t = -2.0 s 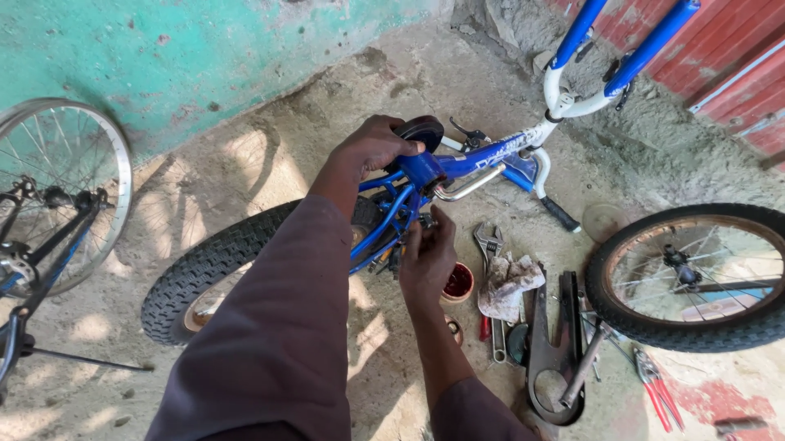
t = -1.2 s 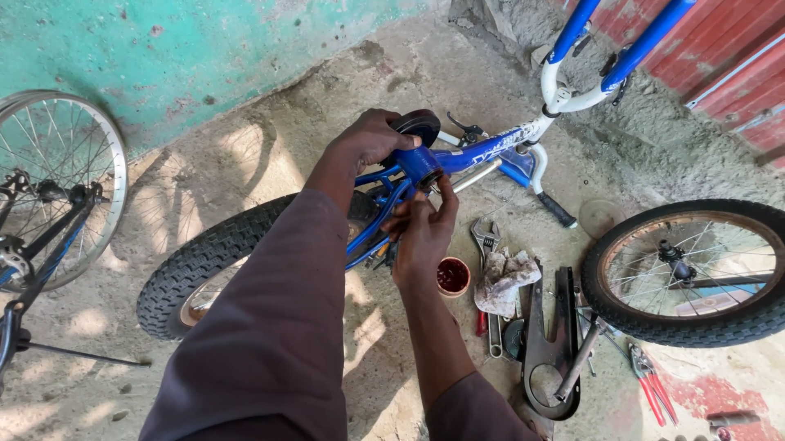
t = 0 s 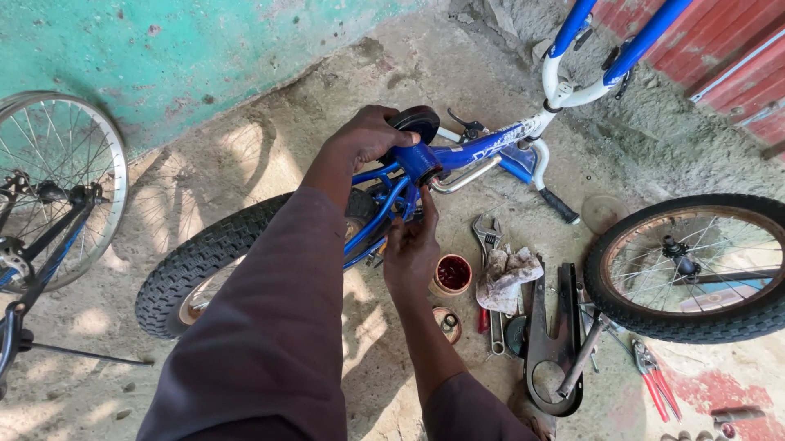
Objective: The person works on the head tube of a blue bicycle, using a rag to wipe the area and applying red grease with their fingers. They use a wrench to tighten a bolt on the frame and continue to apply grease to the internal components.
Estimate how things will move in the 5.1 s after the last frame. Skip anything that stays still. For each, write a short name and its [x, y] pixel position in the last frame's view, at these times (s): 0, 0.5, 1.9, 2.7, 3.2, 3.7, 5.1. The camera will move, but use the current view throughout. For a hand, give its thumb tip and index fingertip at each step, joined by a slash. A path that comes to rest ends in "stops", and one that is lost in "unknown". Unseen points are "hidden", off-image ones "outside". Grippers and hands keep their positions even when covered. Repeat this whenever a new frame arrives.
right hand: [399, 220]/[424, 194] [424, 180]/[437, 170] [439, 177]/[440, 167] [402, 238]/[419, 210] [424, 191]/[442, 175] [416, 214]/[434, 196] [428, 203]/[442, 176]

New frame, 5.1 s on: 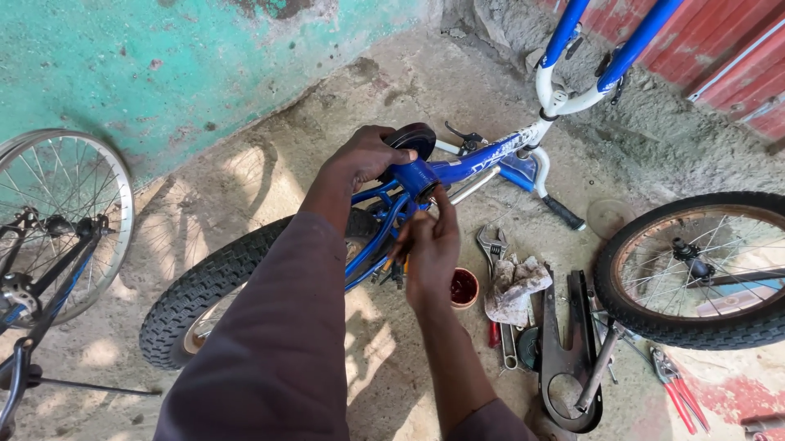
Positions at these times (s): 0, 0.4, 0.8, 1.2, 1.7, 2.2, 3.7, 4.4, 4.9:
right hand: [425, 218]/[438, 190] [411, 237]/[431, 212] [407, 230]/[429, 200] [418, 221]/[445, 196] [408, 233]/[431, 199] [422, 206]/[440, 186] [404, 245]/[412, 225] [402, 244]/[407, 220] [430, 205]/[441, 189]

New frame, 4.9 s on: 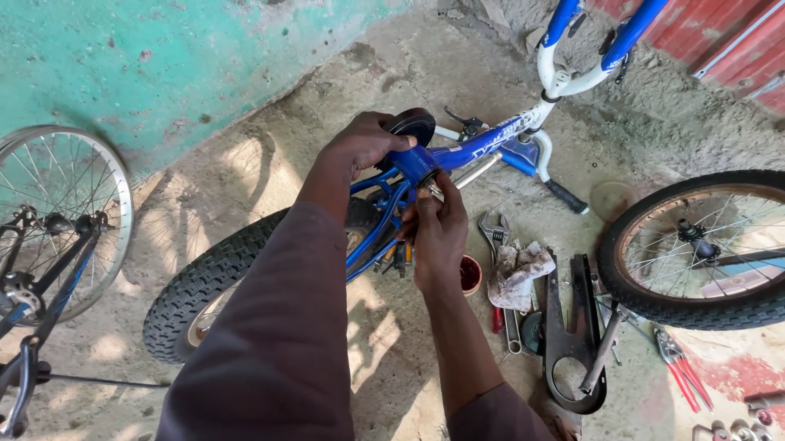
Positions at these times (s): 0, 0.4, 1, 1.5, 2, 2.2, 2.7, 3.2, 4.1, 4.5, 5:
right hand: [429, 193]/[440, 176] [391, 225]/[407, 209] [405, 211]/[431, 182] [422, 195]/[442, 176] [412, 207]/[427, 183] [421, 193]/[441, 176] [412, 210]/[432, 177] [407, 235]/[423, 208] [406, 234]/[419, 214] [432, 195]/[439, 176] [402, 229]/[416, 194]

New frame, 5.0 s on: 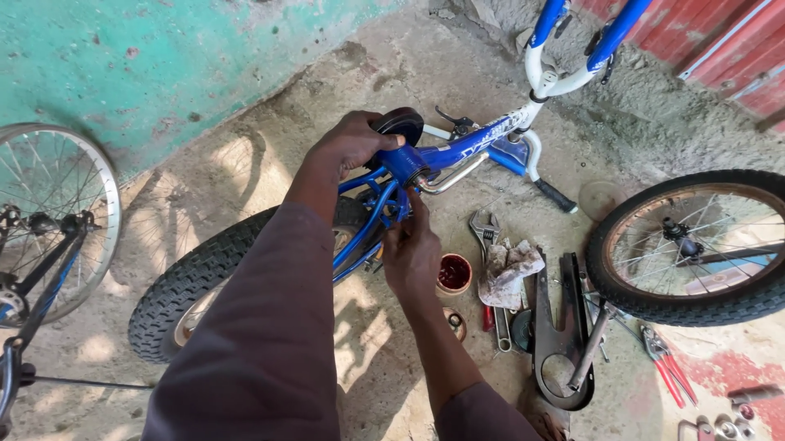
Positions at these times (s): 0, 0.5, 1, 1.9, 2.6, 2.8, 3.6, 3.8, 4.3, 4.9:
stained white rag: [509, 273] [509, 273] [509, 273] [509, 273] [509, 273] [509, 273] [529, 261] [514, 264] [456, 172] [521, 222]
right hand: [396, 225]/[409, 189] [416, 196]/[429, 174] [384, 218]/[408, 188] [398, 214]/[422, 177] [399, 213]/[417, 180] [404, 213]/[415, 180] [510, 255]/[530, 261] [500, 279]/[507, 288] [406, 202]/[435, 192] [573, 203]/[565, 187]

